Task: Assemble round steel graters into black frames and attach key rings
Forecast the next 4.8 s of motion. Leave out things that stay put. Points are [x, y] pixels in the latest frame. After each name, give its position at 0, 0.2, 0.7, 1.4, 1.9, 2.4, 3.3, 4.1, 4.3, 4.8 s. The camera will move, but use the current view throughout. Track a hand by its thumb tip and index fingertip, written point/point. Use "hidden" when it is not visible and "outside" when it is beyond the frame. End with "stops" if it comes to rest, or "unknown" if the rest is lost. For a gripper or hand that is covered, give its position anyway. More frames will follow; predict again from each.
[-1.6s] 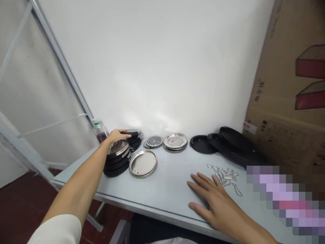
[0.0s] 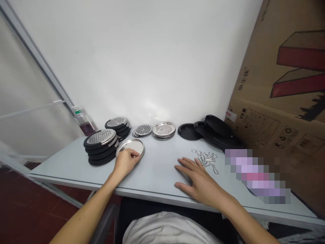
plain round steel tray: [131, 149] [130, 149] [131, 149] [155, 150] [171, 164] stops
flat perforated steel grater disc: [144, 129] [144, 129] [144, 129] [144, 129] [144, 129] [144, 129] [145, 129] [166, 163] [168, 166] [170, 166]
left hand: [139, 156]/[139, 156] [140, 157]/[138, 158] [135, 156]/[137, 160] [154, 165]/[155, 168] [179, 182]/[184, 179] [161, 183]/[160, 157] [150, 135]/[143, 127] [171, 178]/[167, 156] [174, 183]/[170, 159] [175, 183]/[171, 160]
right hand: [178, 185]/[175, 167] [177, 185]/[175, 167] [178, 185]/[175, 167] [179, 181]/[180, 155] [183, 177]/[183, 156] [182, 180]/[181, 155] [182, 181]/[182, 156] [182, 180]/[180, 154] stops

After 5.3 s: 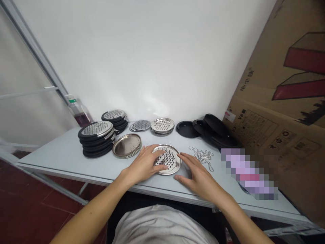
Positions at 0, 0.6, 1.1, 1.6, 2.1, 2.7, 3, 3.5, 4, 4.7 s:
plain round steel tray: [166, 160] [165, 160] [165, 160] [162, 161] [159, 164] [162, 164] [164, 162] [167, 163] [166, 168] [166, 168]
rimmed perforated steel grater lid: [162, 125] [162, 125] [162, 125] [162, 125] [162, 125] [162, 125] [162, 125] [163, 125] [172, 116] [169, 157]
left hand: [168, 170]/[168, 153] [170, 172]/[175, 159] [174, 170]/[176, 151] [158, 180]/[155, 156] [158, 179]/[156, 154] [158, 179]/[156, 155] [158, 149]/[157, 137] [160, 132]/[162, 133] [160, 121]/[161, 120] [158, 168]/[153, 147]
right hand: [178, 176]/[177, 155] [178, 173]/[176, 160] [178, 172]/[177, 156] [178, 174]/[177, 163] [178, 174]/[178, 166] [177, 175]/[180, 168] [178, 175]/[180, 168] [177, 179]/[183, 171] [185, 163]/[194, 144] [180, 174]/[184, 149]

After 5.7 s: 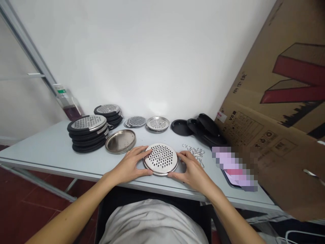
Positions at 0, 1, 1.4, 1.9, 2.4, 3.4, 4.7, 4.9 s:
metal key ring snap clip: hidden hidden [201, 161] [195, 164] [193, 164] [162, 155] [165, 152] [164, 153]
small metal hook ring: hidden hidden hidden [186, 146] [184, 145] [160, 154] [163, 151] [162, 152]
left hand: [152, 173]/[153, 151] [151, 173]/[153, 151] [155, 156]/[155, 151] [186, 148]/[185, 143] [184, 148]/[183, 144] [158, 154]/[160, 152] [163, 154]/[166, 148] [162, 154]/[166, 148]
right hand: [170, 173]/[172, 154] [175, 166]/[178, 153] [206, 163]/[200, 162] [200, 169]/[195, 166] [198, 169]/[193, 168] [162, 153]/[161, 157] [166, 152]/[162, 153] [166, 154]/[161, 153]

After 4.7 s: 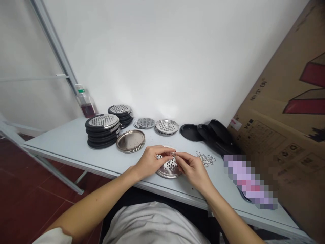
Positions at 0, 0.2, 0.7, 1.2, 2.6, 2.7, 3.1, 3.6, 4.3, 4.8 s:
round black plastic frame: [223, 148] [223, 148] [223, 148] [223, 148] [223, 148] [223, 148] [223, 148] [223, 148] [218, 136] [174, 150]
metal key ring snap clip: [175, 155] [175, 155] [176, 156] [174, 155] [202, 172] [201, 172] [205, 175] stops
small metal hook ring: [173, 154] [172, 155] [173, 155] [172, 154] [197, 170] stops
left hand: [172, 157]/[176, 151] [171, 157]/[176, 151] [172, 158]/[177, 153] [168, 151]/[171, 146] [164, 186]/[169, 159] [164, 182]/[169, 158] [164, 181]/[168, 159] [165, 181]/[168, 159] [164, 180]/[168, 159] [164, 175]/[160, 142]
right hand: [176, 155]/[171, 155] [175, 157]/[170, 156] [176, 157]/[170, 156] [174, 156]/[170, 157] [205, 174]/[203, 176] [204, 174]/[203, 177] [195, 163]/[194, 162] [202, 144]/[199, 138] [214, 134]/[213, 125] [166, 160]/[162, 156]

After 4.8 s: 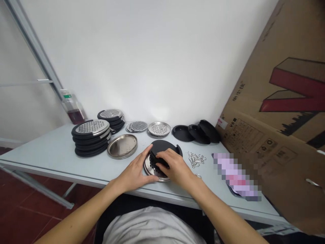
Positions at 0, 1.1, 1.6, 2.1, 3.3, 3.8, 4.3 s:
rimmed perforated steel grater lid: [157, 171] [161, 172] [192, 145] [185, 150] [164, 166] [161, 166] [160, 166]
round black plastic frame: [166, 153] [160, 156] [162, 167] [164, 163] [156, 167] [159, 167] [159, 167]
left hand: [157, 179]/[151, 146] [157, 173]/[149, 161] [150, 182]/[151, 165] [158, 176]/[166, 170] [155, 186]/[157, 163] [156, 186]/[154, 160] [156, 186]/[155, 160]
right hand: [158, 163]/[154, 160] [174, 154]/[173, 145] [204, 141]/[206, 135] [197, 142]/[196, 137] [177, 180]/[174, 157] [174, 180]/[171, 158] [173, 177]/[171, 155]

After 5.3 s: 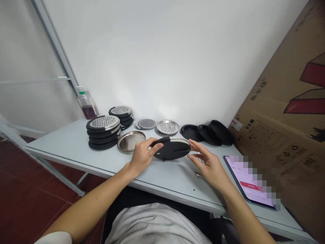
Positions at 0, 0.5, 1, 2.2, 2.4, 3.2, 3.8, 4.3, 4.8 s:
round black plastic frame: [170, 149] [169, 160] [169, 163] [170, 165] stops
metal key ring snap clip: hidden hidden hidden [198, 165] [189, 155] [178, 146] [177, 148] stops
small metal hook ring: hidden hidden hidden [195, 164] [186, 154] [174, 145] [173, 147] stops
left hand: [162, 144]/[160, 143] [162, 162]/[158, 145] [162, 174]/[156, 150] [163, 184]/[161, 157] [167, 165]/[165, 153] [173, 145]/[174, 147] [170, 147]/[173, 148] [176, 158]/[175, 147] [174, 156]/[175, 147]
right hand: [189, 156]/[189, 141] [182, 165]/[178, 152] [182, 161]/[176, 153] [203, 168]/[200, 169] [192, 156]/[190, 158] [180, 148]/[177, 146] [180, 151]/[174, 150] stops

